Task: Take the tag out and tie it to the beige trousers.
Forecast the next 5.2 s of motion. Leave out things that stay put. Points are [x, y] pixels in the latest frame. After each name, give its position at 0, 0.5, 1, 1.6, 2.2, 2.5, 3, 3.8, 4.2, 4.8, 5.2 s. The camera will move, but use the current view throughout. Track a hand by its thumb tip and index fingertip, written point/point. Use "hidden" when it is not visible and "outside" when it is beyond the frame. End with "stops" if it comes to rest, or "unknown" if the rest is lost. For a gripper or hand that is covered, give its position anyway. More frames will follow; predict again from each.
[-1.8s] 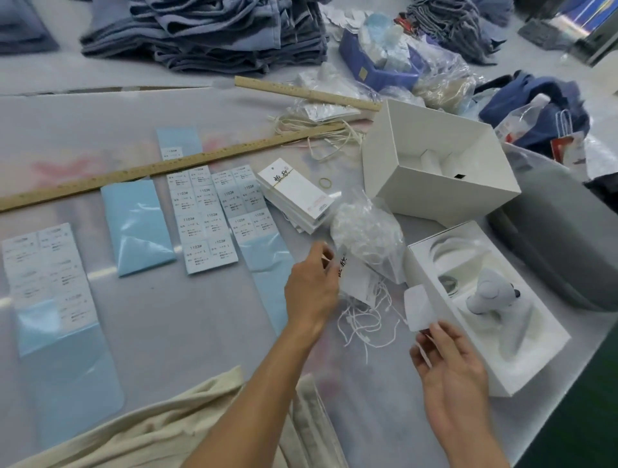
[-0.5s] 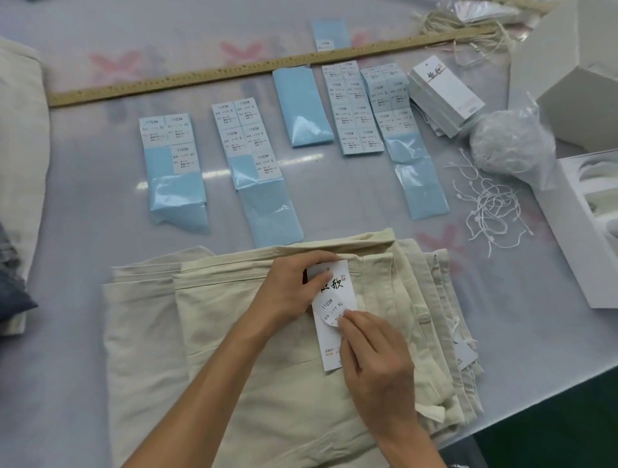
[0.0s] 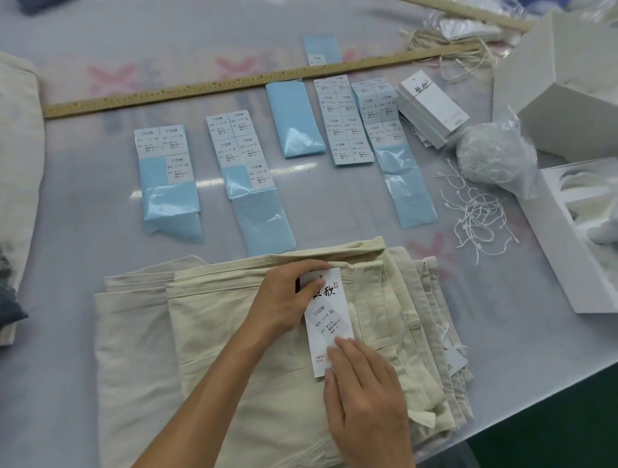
white paper hang tag: [327, 321] [329, 323] [364, 292] [378, 292] [363, 296] [352, 321] [368, 333] [349, 355] [363, 371] [371, 397] [418, 405]
small white size sticker: [326, 320] [326, 322] [364, 291] [377, 286] [364, 302] [352, 322] hidden hidden hidden [368, 395] hidden
white tag string: hidden hidden hidden hidden hidden hidden [356, 302] [367, 312] [372, 317] [374, 347] [445, 369]
left hand: [321, 279]/[328, 265] [322, 277]/[331, 265] [360, 255]/[355, 228] [375, 248]/[387, 241] [336, 263]/[365, 253] [336, 289]/[355, 280] [351, 298]/[358, 290] [344, 293]/[351, 295] [367, 309]/[374, 310] [393, 330]/[397, 331] [423, 321]/[423, 314]
right hand: [332, 366]/[335, 341] [351, 369]/[334, 370] [468, 252]/[465, 250] [381, 257]/[378, 248] [362, 268]/[361, 264] [354, 290]/[354, 280] [359, 305]/[358, 297] [346, 309]/[337, 302] [367, 322]/[361, 323] [385, 333]/[378, 330] [446, 366]/[440, 357]

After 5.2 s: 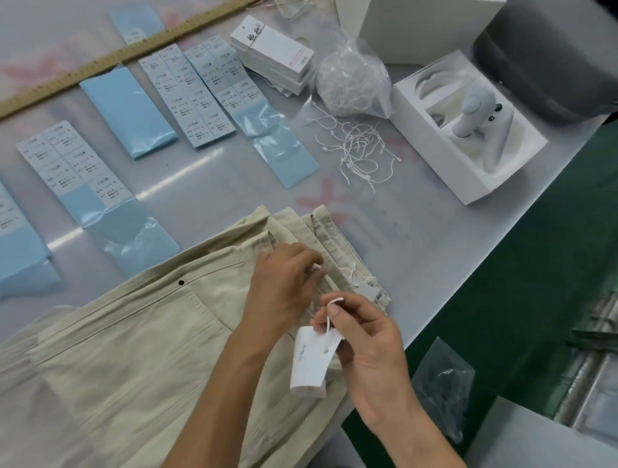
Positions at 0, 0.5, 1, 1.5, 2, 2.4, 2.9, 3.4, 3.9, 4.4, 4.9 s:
white paper hang tag: [313, 359] [320, 348] [286, 357] [298, 377] [306, 350] [299, 381] [277, 423] [254, 439] [262, 366] [282, 369] [315, 364]
small white size sticker: hidden hidden hidden hidden hidden hidden hidden hidden hidden [282, 365] [311, 358]
white tag string: [330, 314] [321, 298] [312, 300] [303, 302] [303, 303] [303, 304] [298, 318] [286, 322] [293, 312] [302, 303] [305, 295]
left hand: [322, 272]/[319, 266] [317, 280]/[305, 276] [307, 286]/[299, 288] [299, 285]/[304, 282] [295, 278]/[297, 279] [298, 279]/[298, 281] [294, 277]/[291, 278] [292, 278]/[291, 279] [283, 276]/[285, 273] [295, 273]/[294, 274] [301, 282]/[308, 281]
right hand: [330, 311]/[325, 304] [319, 299]/[319, 295] [315, 297]/[310, 298] [303, 295]/[296, 295] [306, 304]/[300, 304] [301, 302]/[301, 295] [306, 323]/[291, 315] [286, 376]/[253, 357] [301, 349]/[290, 327] [314, 320]/[312, 317] [309, 304]/[301, 290]

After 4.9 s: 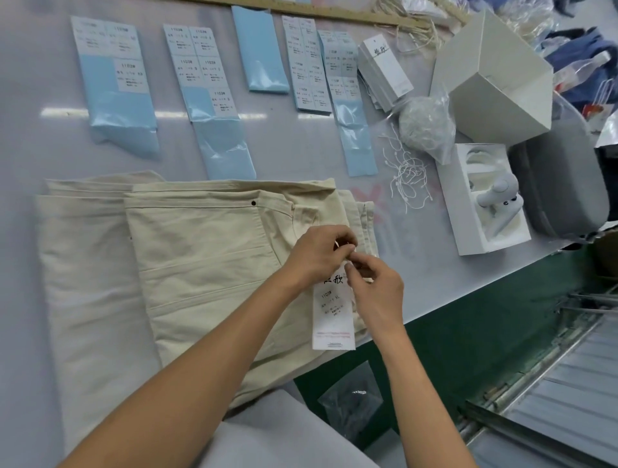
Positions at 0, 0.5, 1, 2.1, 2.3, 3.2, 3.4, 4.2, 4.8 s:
white paper hang tag: [333, 309] [343, 307] [343, 308] [342, 306] [344, 310] [345, 302] [342, 295] [340, 293] [345, 298]
small white size sticker: [332, 303] [342, 304] [342, 304] [343, 304] [344, 306] [346, 299] hidden hidden [346, 298]
left hand: [349, 246]/[354, 248] [345, 254]/[352, 251] [342, 255]/[345, 249] [337, 244]/[338, 241] [345, 260]/[348, 248] [327, 248]/[337, 242] [331, 253]/[340, 248] [335, 260]/[337, 254] [330, 264]/[331, 254]
right hand: [348, 264]/[347, 252] [357, 253]/[361, 245] [350, 256]/[352, 249] [351, 252]/[352, 244] [350, 251]/[351, 244] [352, 255]/[350, 249] [349, 255]/[348, 247] [338, 258]/[340, 251] [344, 261]/[344, 248]

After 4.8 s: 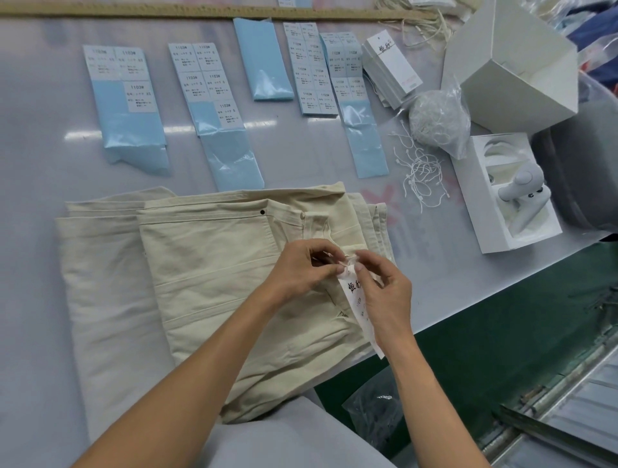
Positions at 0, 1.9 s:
right hand: [356, 266]/[355, 253] [52, 136]/outside

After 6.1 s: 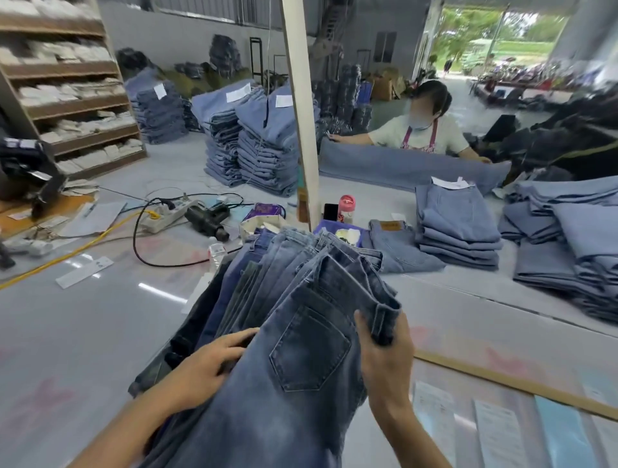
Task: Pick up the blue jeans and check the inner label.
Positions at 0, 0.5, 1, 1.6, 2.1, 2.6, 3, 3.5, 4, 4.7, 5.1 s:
folded blue jeans: [285, 400] outside outside outside outside outside outside outside outside outside outside

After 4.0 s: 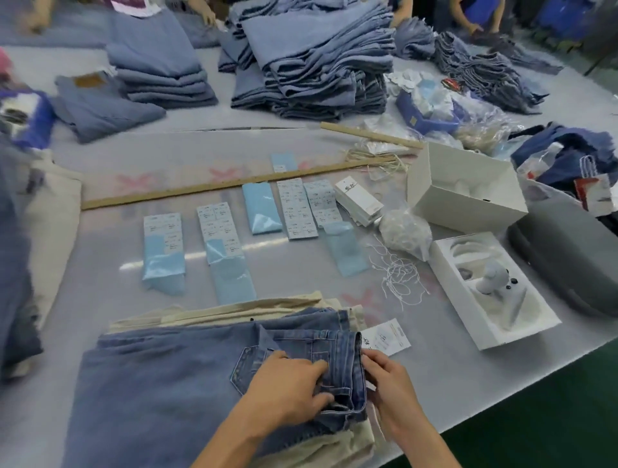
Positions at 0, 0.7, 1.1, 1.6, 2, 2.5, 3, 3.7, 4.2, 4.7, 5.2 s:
left hand: [334, 395]/[315, 385] [298, 366]/[289, 387] [319, 360]/[311, 375] [355, 415]/[352, 383] [343, 381]/[344, 375] [337, 384]/[331, 381] [308, 343]/[307, 357] [306, 398]/[305, 363] [270, 347]/[275, 347] [272, 387]/[279, 346] [321, 393]/[337, 353]
right hand: [362, 363]/[350, 359] [351, 341]/[347, 332] [353, 380]/[363, 348] [358, 410]/[352, 387] [362, 391]/[363, 367] [342, 383]/[343, 361] [352, 409]/[317, 400] [345, 432]/[323, 402] [345, 445]/[316, 436] outside/[264, 436] [337, 414]/[328, 414]

